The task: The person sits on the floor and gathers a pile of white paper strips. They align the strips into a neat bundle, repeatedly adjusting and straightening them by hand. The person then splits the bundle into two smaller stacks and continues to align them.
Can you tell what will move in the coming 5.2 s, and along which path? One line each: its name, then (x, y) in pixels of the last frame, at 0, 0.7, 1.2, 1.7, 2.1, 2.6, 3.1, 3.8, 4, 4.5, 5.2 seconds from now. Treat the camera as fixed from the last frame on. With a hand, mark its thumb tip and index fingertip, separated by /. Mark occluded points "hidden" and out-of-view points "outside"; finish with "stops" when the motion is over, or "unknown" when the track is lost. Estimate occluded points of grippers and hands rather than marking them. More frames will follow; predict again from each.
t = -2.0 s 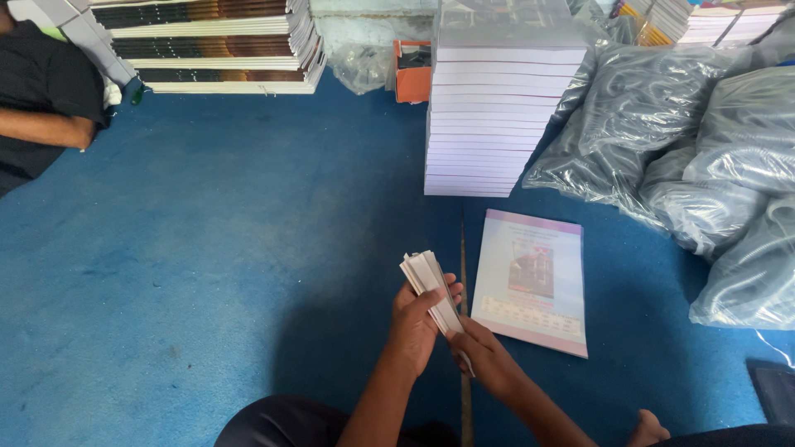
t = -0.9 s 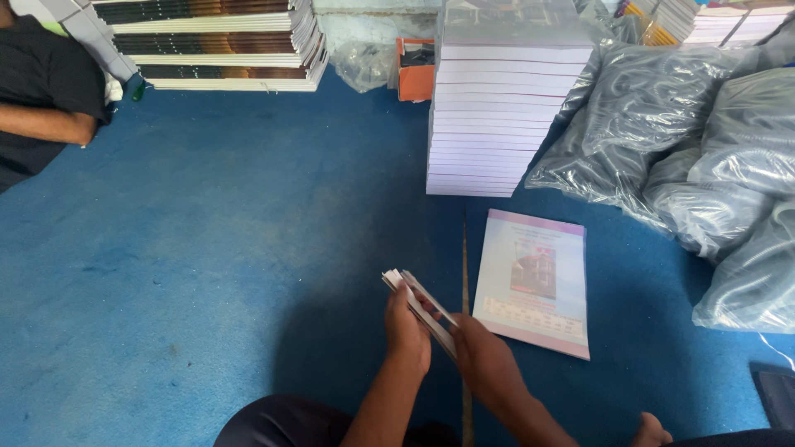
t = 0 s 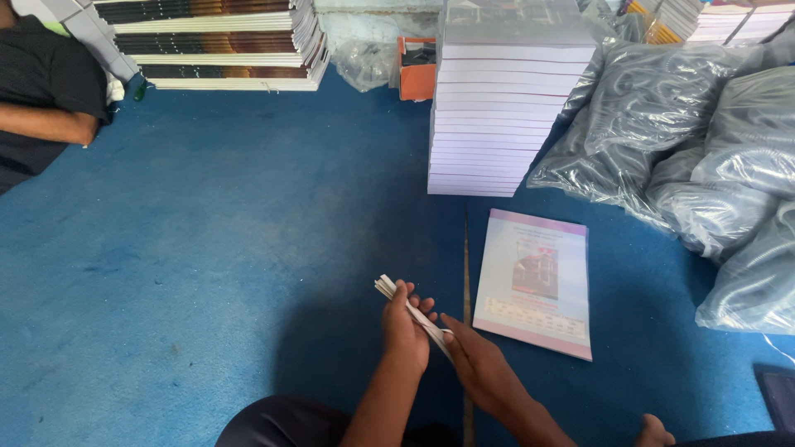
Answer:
bundle of white paper strips: (417, 314) (424, 310) (429, 297) (440, 300) (441, 301) (438, 301) (442, 303) (440, 296) (434, 298) stops
left hand: (399, 283)/(413, 287) (422, 274)/(422, 294) (451, 277)/(444, 309) (473, 285)/(453, 313) (474, 289)/(463, 297) (470, 284)/(455, 307) (432, 278)/(453, 296) (473, 286)/(461, 290) (462, 282)/(452, 309) (458, 280)/(449, 304) (456, 282)/(458, 293)
right hand: (450, 335)/(446, 321) (445, 335)/(443, 327) (443, 351)/(443, 335) (429, 340)/(431, 324) (428, 338)/(429, 323) (424, 338)/(427, 325) (434, 320)/(428, 321) (424, 336)/(430, 305) (424, 335)/(429, 323) (449, 333)/(448, 291) (437, 280)/(427, 274)

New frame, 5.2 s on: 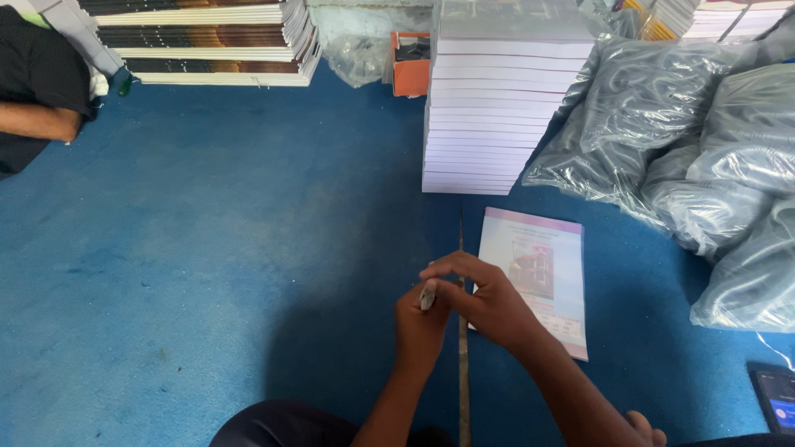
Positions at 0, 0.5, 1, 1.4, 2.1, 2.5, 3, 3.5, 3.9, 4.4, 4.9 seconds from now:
bundle of white paper strips: (427, 299) (430, 298) (427, 297) (415, 292) (420, 292) (429, 295) (415, 293) (422, 291) (414, 289) (426, 295) (432, 300)
single white paper strip: hidden (434, 272) (461, 242) (496, 225) (448, 283) hidden hidden hidden hidden hidden hidden
left hand: (451, 285)/(454, 296) (458, 284)/(449, 307) (460, 283)/(442, 310) (446, 274)/(433, 304) (461, 286)/(439, 284) (457, 282)/(450, 299) (433, 275)/(438, 298) (447, 281)/(442, 294) (433, 278)/(443, 294) (451, 285)/(449, 292) (462, 292)/(453, 306)
right hand: (432, 284)/(422, 279) (445, 256)/(435, 262) (504, 194)/(492, 198) (559, 165)/(546, 162) (460, 266)/(453, 267) (448, 279)/(440, 283) (451, 295)/(438, 267) (425, 350)/(432, 301) (426, 347)/(427, 312) stops

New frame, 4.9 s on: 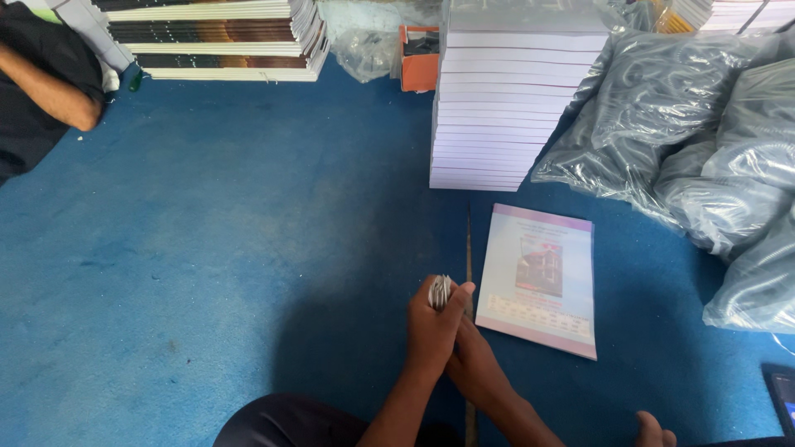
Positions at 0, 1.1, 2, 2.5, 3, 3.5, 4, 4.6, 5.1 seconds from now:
bundle of white paper strips: (439, 294) (438, 299) (441, 304) (443, 308) (445, 311) (439, 307) stops
left hand: (469, 287)/(459, 301) (440, 274)/(446, 279) (436, 285)/(447, 275) (446, 289)/(452, 276) (436, 290)/(450, 278) (432, 290)/(444, 276) (428, 272)/(439, 282) (435, 275)/(446, 282) (436, 274)/(444, 283)
right hand: (435, 340)/(431, 310) (451, 332)/(456, 346) (463, 330)/(459, 355) (459, 332)/(461, 355) (467, 329)/(467, 335) (458, 328)/(462, 332) (464, 325)/(458, 344) (457, 329)/(454, 347) (448, 336)/(451, 355)

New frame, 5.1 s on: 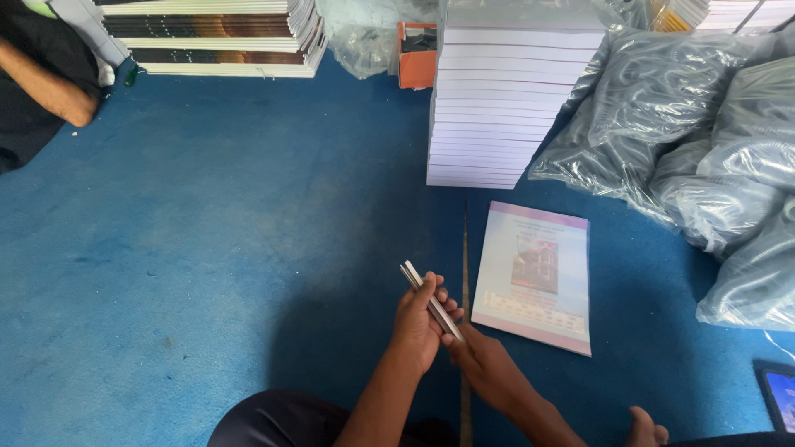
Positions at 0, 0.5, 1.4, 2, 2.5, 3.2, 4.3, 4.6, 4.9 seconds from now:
bundle of white paper strips: (435, 305) (433, 307) (436, 311) (437, 311) (436, 308) (432, 325) (434, 305) stops
left hand: (433, 271)/(441, 281) (429, 268)/(437, 284) (422, 267)/(435, 280) (432, 268)/(440, 277) (428, 266)/(443, 277) (423, 264)/(423, 289) (430, 280)/(440, 279) stops
right hand: (446, 334)/(448, 353) (445, 338)/(445, 350) (460, 323)/(453, 357) (460, 323)/(452, 355) (459, 323)/(451, 357) (447, 335)/(447, 358) (447, 333)/(454, 340) (454, 325)/(456, 341) (459, 320)/(456, 337)

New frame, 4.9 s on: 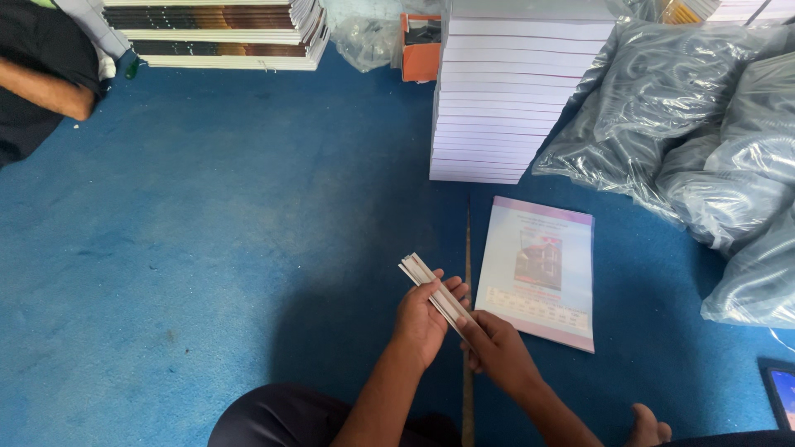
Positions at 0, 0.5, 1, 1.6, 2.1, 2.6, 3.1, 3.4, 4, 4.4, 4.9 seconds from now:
bundle of white paper strips: (441, 300) (439, 300) (433, 300) (441, 310) (450, 315) (459, 309) (451, 314) (446, 310) (445, 313) (437, 315) (437, 308)
left hand: (434, 278)/(442, 271) (429, 282)/(437, 277) (421, 274)/(435, 272) (433, 274)/(444, 276) (447, 276)/(458, 274) (457, 284)/(464, 288) (444, 288)/(456, 286) (436, 286)/(450, 282) (441, 290)/(445, 283) (433, 288)/(439, 285) (430, 285)/(438, 281)
right hand: (461, 318)/(458, 335) (458, 324)/(462, 330) (456, 325)/(450, 329) (453, 333)/(450, 344) (452, 343)/(452, 353) (458, 329)/(457, 349) (457, 323)/(452, 350) (460, 325)/(452, 346) (464, 323)/(464, 326) (469, 321)/(470, 306) (458, 329)/(456, 317)

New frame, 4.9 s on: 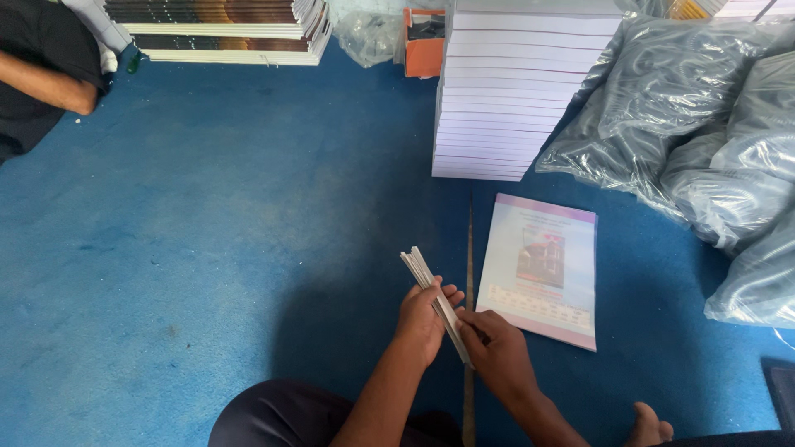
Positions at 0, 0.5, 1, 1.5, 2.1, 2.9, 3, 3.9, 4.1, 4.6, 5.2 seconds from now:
bundle of white paper strips: (440, 305) (438, 302) (441, 308) (444, 308) (443, 307) (451, 302) (450, 299) (451, 301) (448, 300) (460, 290) (454, 299)
left hand: (433, 282)/(441, 278) (433, 282)/(441, 277) (436, 279)/(443, 278) (440, 277)/(449, 277) (438, 278)/(448, 274) (448, 276)/(454, 276) (451, 278)/(456, 279) (460, 288)/(466, 295) (456, 287)/(464, 294) (455, 279)/(465, 269) (455, 280)/(456, 274)
right hand: (461, 326)/(458, 314) (451, 333)/(452, 319) (455, 331)/(456, 325) (457, 332)/(460, 327) (452, 326)/(453, 332) (458, 325)/(454, 344) (458, 324)/(456, 343) (452, 325)/(454, 347) (453, 320)/(455, 346) (481, 302)/(479, 328) (468, 307)/(455, 332)

